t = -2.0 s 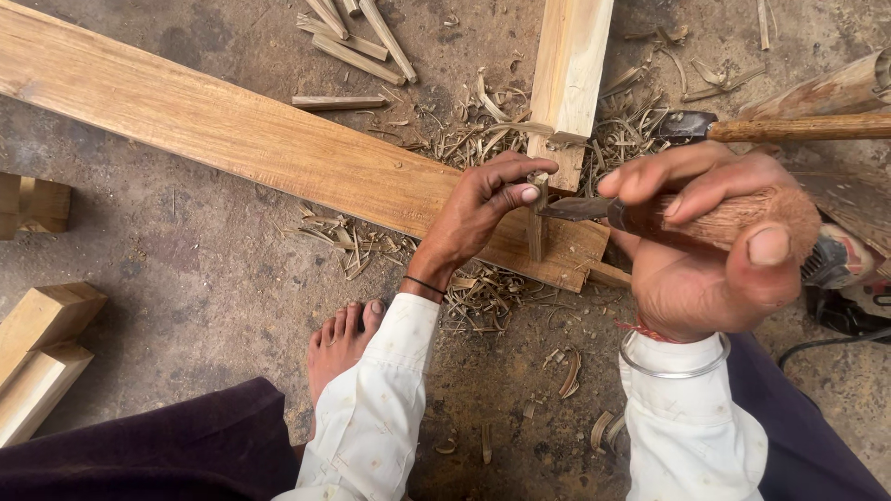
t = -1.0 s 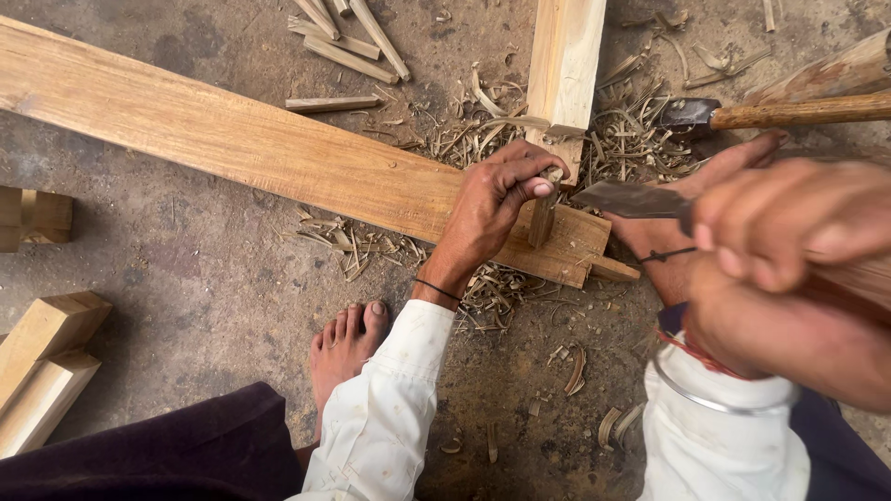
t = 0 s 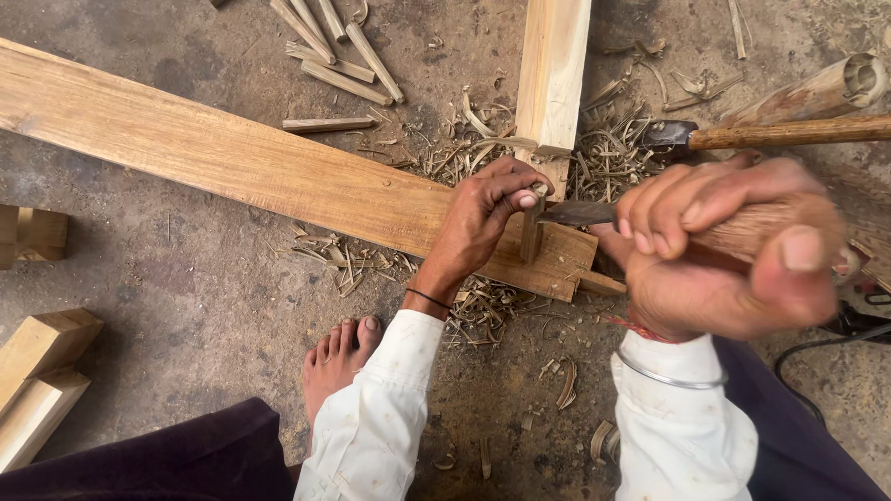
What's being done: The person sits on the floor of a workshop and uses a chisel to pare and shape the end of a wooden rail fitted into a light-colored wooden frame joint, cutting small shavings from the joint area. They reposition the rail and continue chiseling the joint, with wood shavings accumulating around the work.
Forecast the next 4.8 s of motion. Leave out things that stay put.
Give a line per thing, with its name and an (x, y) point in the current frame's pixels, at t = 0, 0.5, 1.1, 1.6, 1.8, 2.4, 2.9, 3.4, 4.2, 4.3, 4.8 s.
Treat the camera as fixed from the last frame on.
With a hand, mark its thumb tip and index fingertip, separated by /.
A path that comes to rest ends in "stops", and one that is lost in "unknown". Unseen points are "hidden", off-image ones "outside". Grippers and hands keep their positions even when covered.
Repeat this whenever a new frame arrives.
wood-handled chisel: (661, 223) (671, 221) (747, 232) (755, 223) (644, 228) (750, 231) (738, 232) (712, 225) (653, 218) (710, 223) (660, 235)
right hand: (820, 252)/(710, 231) (805, 264)/(705, 228) (842, 261)/(725, 222) (845, 243)/(718, 243) (760, 237)/(679, 229) outside/(762, 238) (875, 251)/(747, 238) (783, 244)/(685, 227) (777, 237)/(688, 225) (821, 255)/(720, 235) (781, 243)/(688, 236)

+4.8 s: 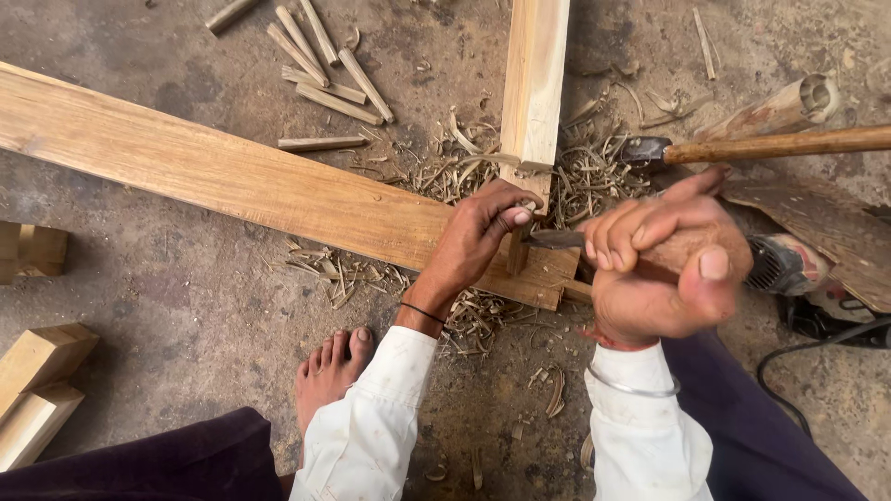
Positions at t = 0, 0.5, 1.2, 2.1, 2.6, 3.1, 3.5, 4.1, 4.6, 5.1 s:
wood-handled chisel: (626, 244) (613, 234) (726, 245) (618, 236) (587, 251) (620, 246) (629, 249) (677, 236) (624, 239) (633, 243)
left hand: (529, 213)/(535, 203) (526, 210)/(530, 200) (537, 217)/(542, 202) (529, 207)/(536, 195) (487, 193)/(502, 186) (544, 216)/(548, 205) (540, 207)/(545, 197) (535, 209)/(542, 197) (521, 207)/(533, 194) (530, 207)/(541, 200)
right hand: (730, 248)/(653, 245) (719, 236)/(644, 237) (756, 236)/(664, 225) (748, 230)/(669, 233) (685, 284)/(617, 266) (732, 251)/(651, 251) (731, 257)/(654, 252) (778, 257)/(697, 230) (722, 257)/(649, 240) (749, 258)/(671, 255)

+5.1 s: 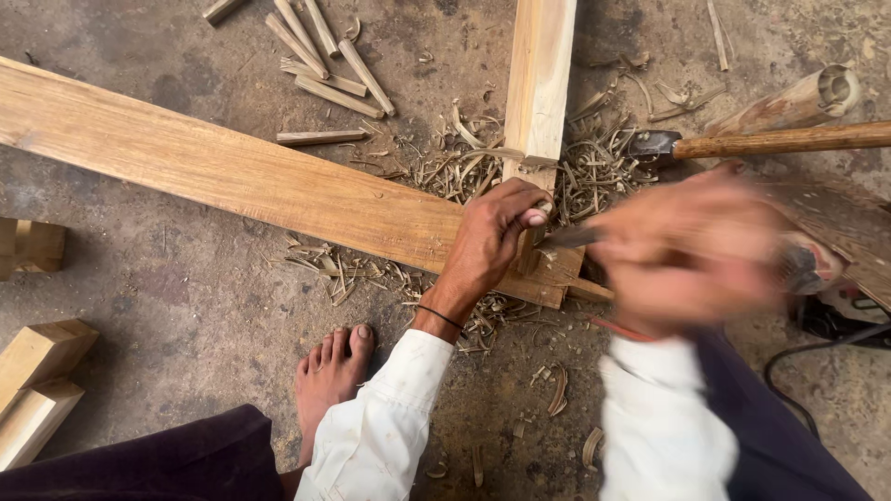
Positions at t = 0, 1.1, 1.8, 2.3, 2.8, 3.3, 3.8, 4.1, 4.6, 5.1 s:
wood-handled chisel: (640, 242) (629, 234) (630, 245) (713, 237) (620, 247) (742, 231) (600, 264) (625, 244) (581, 259) (689, 245)
short wooden peg: (532, 239) (528, 236) (532, 238) (532, 239) (528, 233) (532, 239) (519, 225) (536, 235) (521, 229) (532, 238)
left hand: (534, 203)/(545, 196) (533, 202)/(538, 189) (543, 207)/(544, 194) (542, 204)/(547, 191) (529, 198)/(536, 185) (540, 203)/(546, 190) (515, 183)/(527, 176) (542, 204)/(549, 191) (515, 191)/(525, 183) (536, 205)/(543, 191)
right hand: (763, 260)/(680, 255) (737, 235)/(657, 237) (723, 255)/(645, 252) (861, 268)/(746, 247) (716, 263)/(642, 256) (889, 260)/(763, 250) (691, 299)/(632, 271) (740, 243)/(662, 238) (700, 261)/(629, 232) (758, 262)/(663, 239)

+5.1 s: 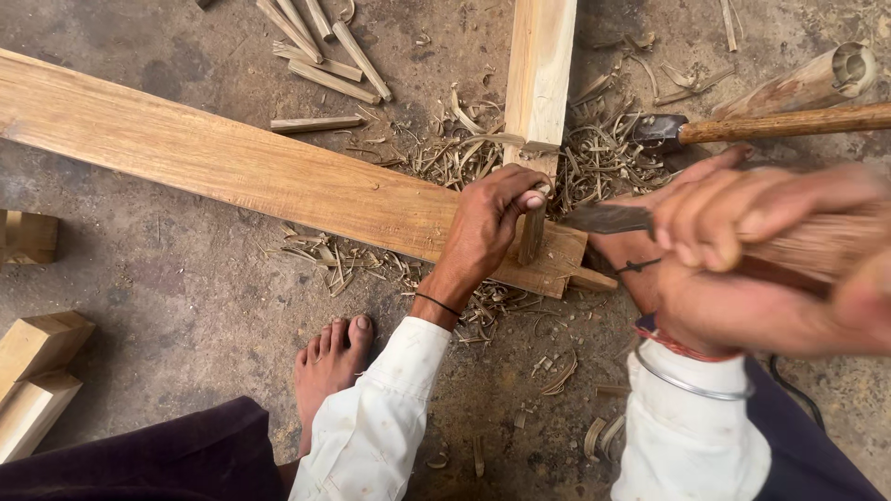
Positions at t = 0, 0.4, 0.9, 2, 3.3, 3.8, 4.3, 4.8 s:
wood-handled chisel: (696, 230) (707, 235) (700, 231) (615, 232) (604, 247) (600, 313) (571, 328) (604, 323)
short wooden peg: (533, 225) (533, 228) (529, 224) (524, 221) (514, 214) (510, 192) (497, 165) (534, 176)
left hand: (537, 192)/(545, 177) (541, 196)/(547, 180) (528, 190)/(537, 174) (526, 186)/(532, 170) (488, 174)/(490, 171) (466, 183)/(475, 183) (495, 192)/(492, 185) (536, 211)/(537, 206)
right hand: (770, 247)/(669, 225) (793, 231)/(706, 209) (844, 266)/(735, 237) (732, 205)/(650, 216) (671, 228)/(627, 231) (610, 363)/(611, 309) (576, 357)/(577, 341) (620, 350)/(618, 333)

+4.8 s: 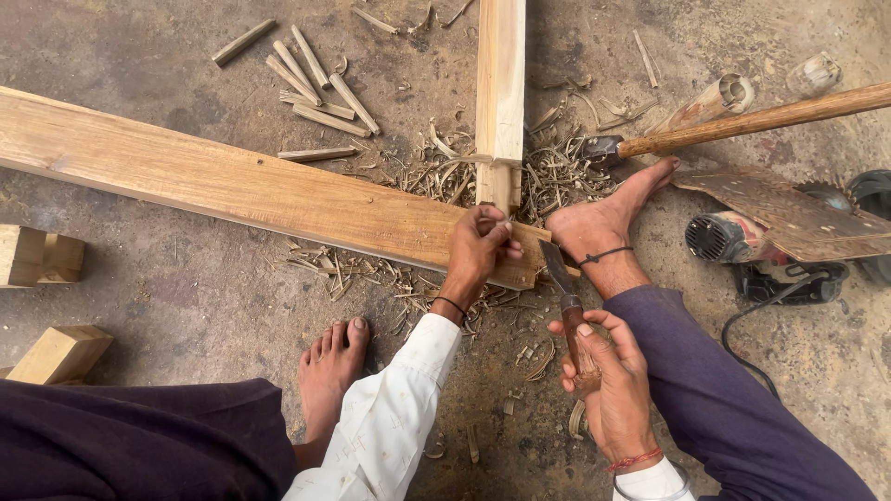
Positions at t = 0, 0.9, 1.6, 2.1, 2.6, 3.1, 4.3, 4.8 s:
wood-handled chisel: (571, 309) (578, 289) (534, 295) (537, 298) (533, 317) (527, 276) (535, 298) (535, 304)
left hand: (507, 224)/(508, 221) (508, 232)/(498, 215) (503, 246)/(497, 235) (501, 250)/(497, 238) (496, 254)/(495, 245) stops
right hand: (586, 330)/(583, 318) (579, 328)/(593, 285) (532, 322)/(547, 290) (532, 331)/(548, 294) (527, 352)/(545, 320) (523, 309)/(537, 278) (531, 329)/(544, 298) (530, 324)/(542, 296)

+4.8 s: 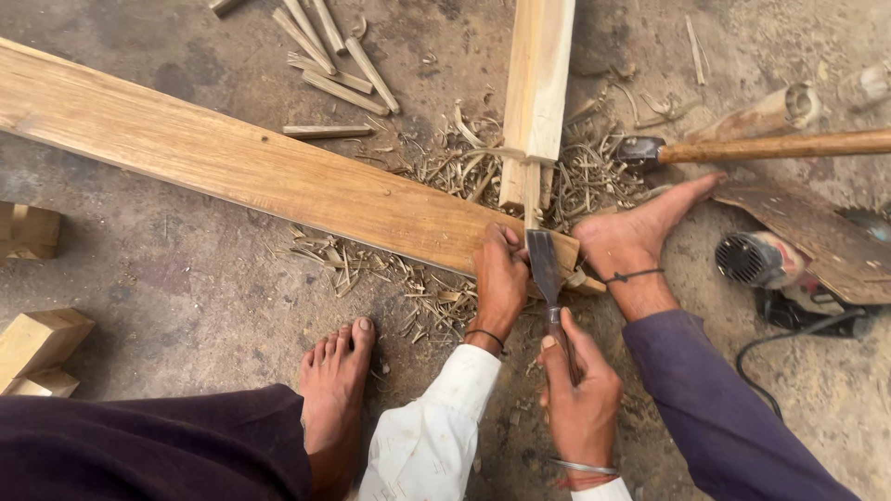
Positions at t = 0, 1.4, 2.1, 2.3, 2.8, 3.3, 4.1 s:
wood-handled chisel: (553, 313) (555, 265) (544, 246) (550, 244) (551, 246) (555, 242) (581, 274)
left hand: (511, 256)/(515, 245) (525, 246)/(517, 242) stops
right hand: (546, 336)/(560, 305) (557, 287)/(563, 262) (541, 263)/(546, 243) (549, 262)/(554, 241) (550, 268)/(556, 245) (554, 261)/(559, 238) (585, 303)/(594, 277)

